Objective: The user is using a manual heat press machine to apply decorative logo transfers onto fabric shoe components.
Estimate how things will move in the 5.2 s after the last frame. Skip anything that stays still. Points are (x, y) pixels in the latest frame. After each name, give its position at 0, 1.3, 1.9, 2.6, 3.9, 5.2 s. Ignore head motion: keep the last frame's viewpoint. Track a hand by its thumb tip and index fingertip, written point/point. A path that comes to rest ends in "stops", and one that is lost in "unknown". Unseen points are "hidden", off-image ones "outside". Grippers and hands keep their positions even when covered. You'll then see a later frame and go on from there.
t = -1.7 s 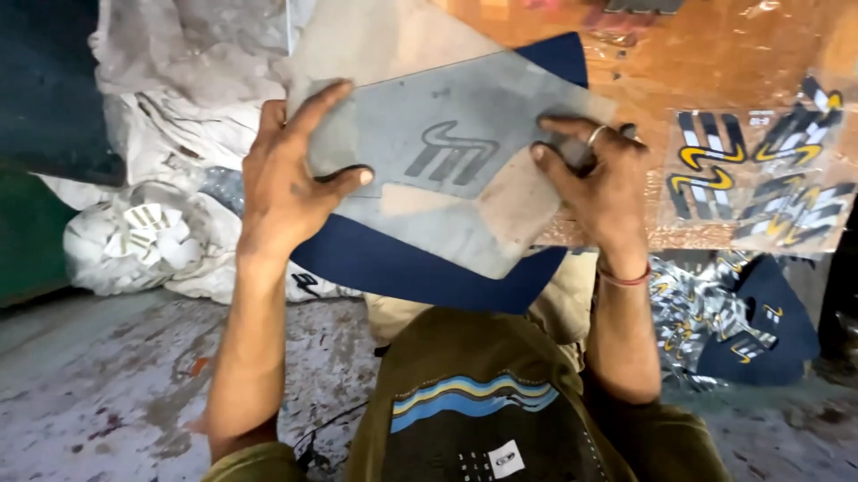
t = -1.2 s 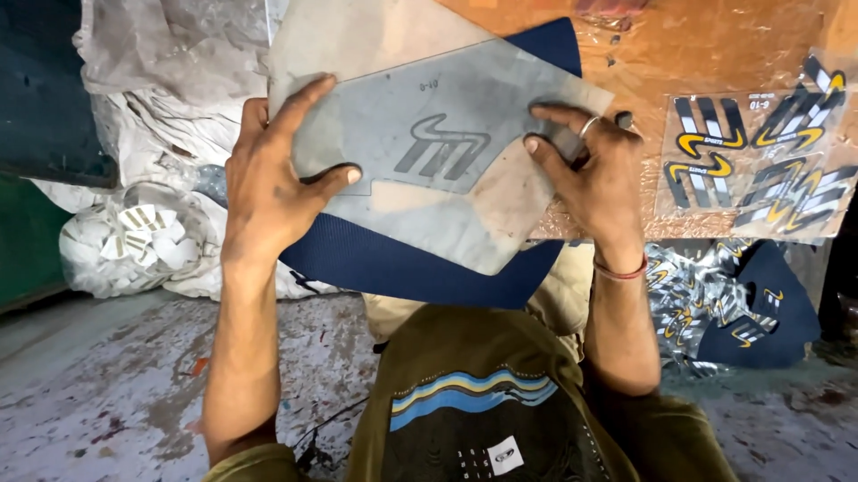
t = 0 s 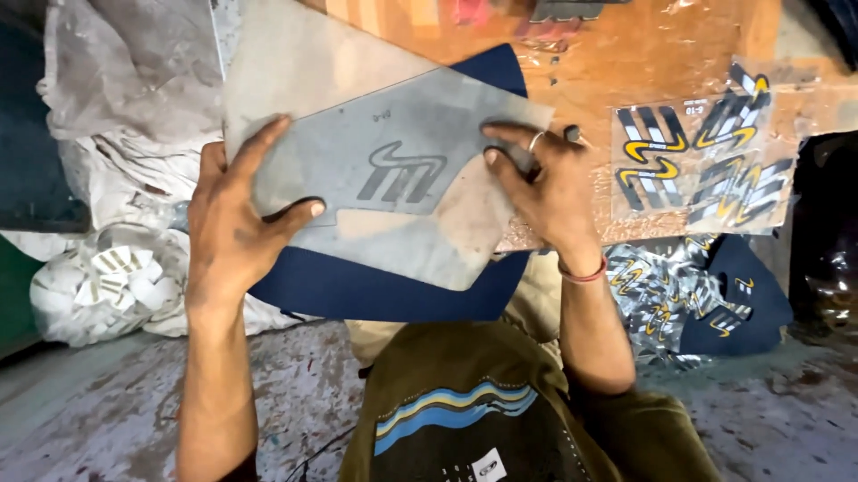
translucent template sheet with logo: (382, 147) (383, 142) (385, 137) (465, 33) (541, 18) (564, 9)
navy fabric shoe upper: (375, 284) (381, 287) (383, 278) (414, 180) (551, 152) (577, 148)
left hand: (321, 213)/(282, 120) (316, 208)/(252, 171) (316, 198)/(248, 161) (380, 50)/outside (495, 60)/(449, 8) (514, 59)/(463, 2)
right hand: (492, 158)/(489, 130) (494, 149)/(494, 110) (498, 137)/(502, 102) (587, 48)/(606, 21) outside outside

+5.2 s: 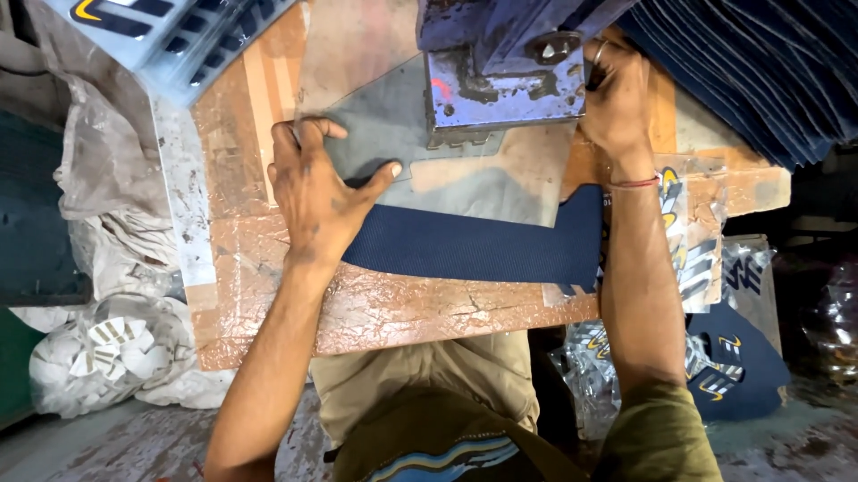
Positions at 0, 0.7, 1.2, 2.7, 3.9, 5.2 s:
translucent template sheet with logo: (432, 127) (435, 128) (442, 137) (488, 144) (451, 132) (445, 119)
navy fabric shoe upper: (463, 241) (466, 241) (470, 238) (479, 244) (472, 235) (478, 229)
left hand: (394, 170)/(334, 134) (395, 171)/(339, 133) (399, 167)/(344, 131) (399, 168)/(355, 122) (400, 158)/(345, 122) (403, 159)/(345, 118)
right hand: (561, 74)/(560, 55) (573, 82)/(571, 49) (555, 74)/(565, 38) (558, 65)/(564, 38) (560, 64)/(570, 31) (577, 65)/(581, 28)

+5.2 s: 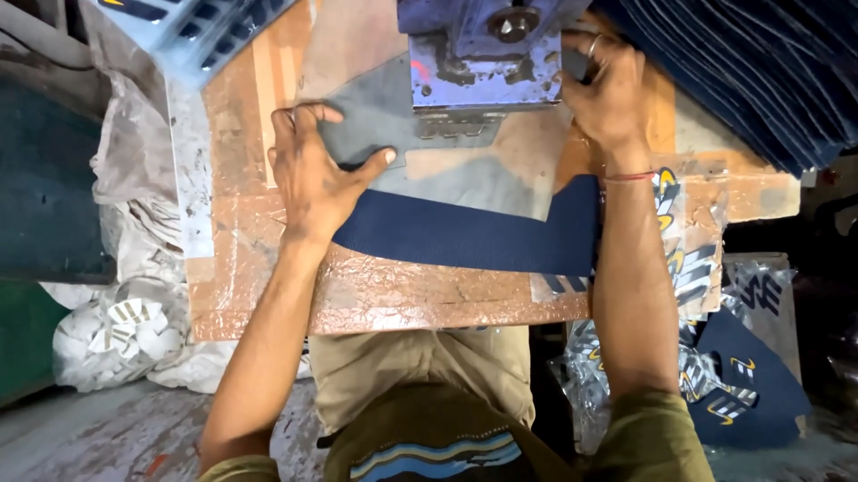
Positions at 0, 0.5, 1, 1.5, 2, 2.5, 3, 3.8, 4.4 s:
translucent template sheet with logo: (429, 123) (429, 123) (425, 124) (425, 120) (423, 118) (430, 133) (439, 137) (742, 428) (436, 386)
navy fabric shoe upper: (463, 230) (459, 230) (460, 230) (457, 229) (454, 225) (434, 226) (434, 226) (404, 216) (405, 237)
left hand: (388, 160)/(332, 119) (387, 161)/(331, 121) (386, 161)/(330, 121) (387, 162)/(331, 120) (385, 159)/(327, 115) (364, 110)/(321, 54) (364, 72)/(365, 96) (344, 150)/(350, 113) (369, 380)/(418, 311)
right hand: (559, 74)/(562, 39) (555, 73)/(554, 40) (544, 69)/(552, 41) (545, 73)/(552, 38) (543, 72)/(549, 39) (533, 97)/(546, 61) (544, 112)/(542, 67) (751, 414)/(786, 409) (497, 384)/(496, 367)

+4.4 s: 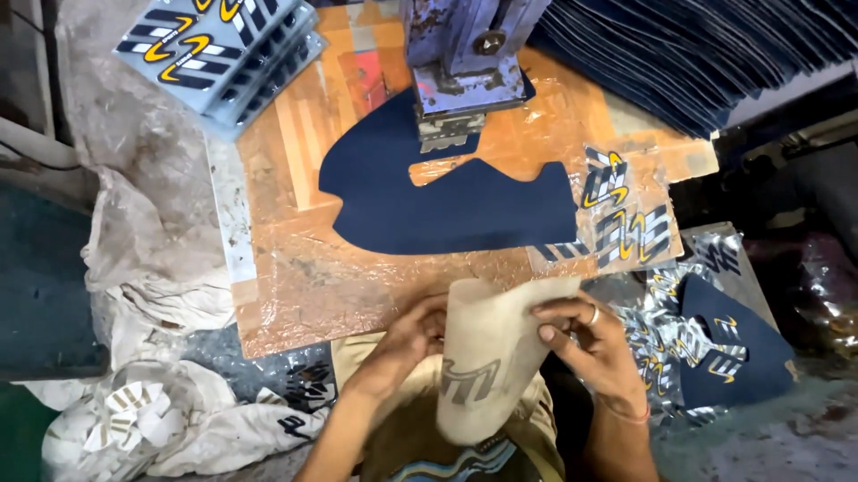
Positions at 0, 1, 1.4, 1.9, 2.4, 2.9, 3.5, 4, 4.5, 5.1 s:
translucent template sheet with logo: (493, 351) (452, 291) (455, 287) (454, 305) (446, 338) (462, 367) (447, 388) (448, 385) (472, 397) (463, 350)
left hand: (438, 353)/(458, 301) (421, 305)/(391, 263) (425, 298)/(395, 259) (428, 316)/(410, 279) (428, 356)/(428, 314) (448, 411)/(444, 363) (428, 419)/(426, 382) (433, 416)/(425, 379) (454, 443)/(448, 398) (434, 397)/(443, 334)
right hand: (544, 334)/(540, 318) (514, 283)/(517, 268) (511, 277)/(514, 261) (510, 289)/(511, 273) (499, 322)/(501, 289) (465, 399)/(458, 338) (467, 401)/(460, 371) (471, 391)/(464, 375) (497, 406)/(481, 380) (523, 327)/(531, 302)

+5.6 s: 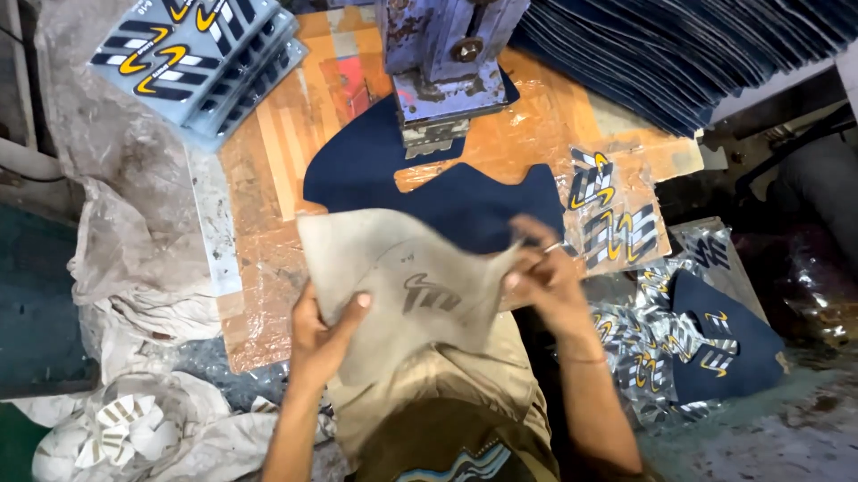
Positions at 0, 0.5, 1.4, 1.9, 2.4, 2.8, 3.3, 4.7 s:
translucent template sheet with logo: (409, 288) (441, 266) (433, 151) (423, 146) (425, 157) (427, 171) (425, 170) (426, 157)
navy fabric shoe upper: (436, 204) (436, 204) (452, 222) (450, 214) (450, 215) (455, 215) (462, 211) (453, 226)
left hand: (366, 301)/(350, 272) (357, 272)/(338, 264) (390, 158)/(372, 112) (384, 155)/(376, 124) (397, 170)/(376, 137) (398, 178)/(375, 135) stops
right hand: (506, 281)/(515, 228) (531, 233)/(538, 214) (506, 108)/(519, 80) (501, 122)/(507, 95) (504, 132)/(505, 112) (507, 126)/(519, 115) (510, 120)/(513, 105) (505, 114)/(518, 102)

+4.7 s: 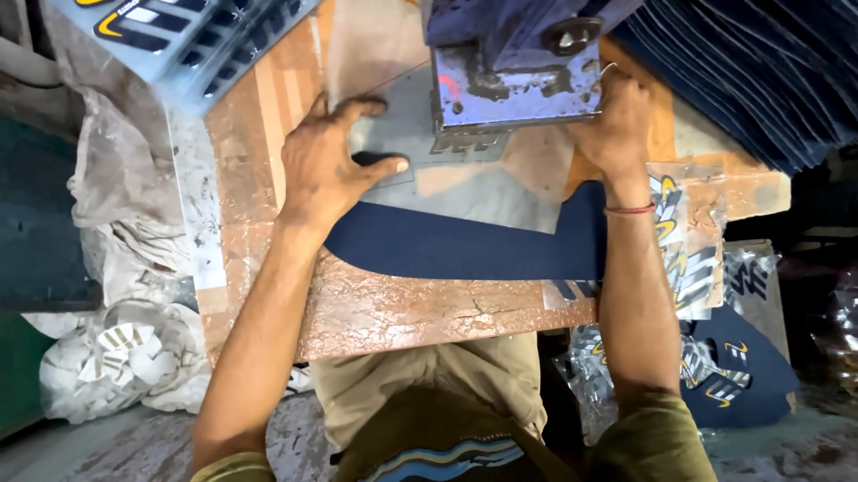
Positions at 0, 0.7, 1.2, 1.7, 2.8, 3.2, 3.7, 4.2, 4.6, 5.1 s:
left hand: (405, 168)/(376, 105) (406, 171)/(378, 109) (408, 172)/(382, 112) (409, 174)/(376, 96) (408, 171)/(386, 116) (408, 171)/(385, 119) (404, 167)/(378, 122) (408, 169)/(384, 120) stops
right hand: (557, 97)/(578, 84) (561, 97)/(576, 91) (568, 96)/(580, 77) (556, 101)/(596, 50) (567, 95)/(563, 73) (565, 96)/(566, 70) (559, 89)/(564, 76) (559, 91)/(565, 71) stops

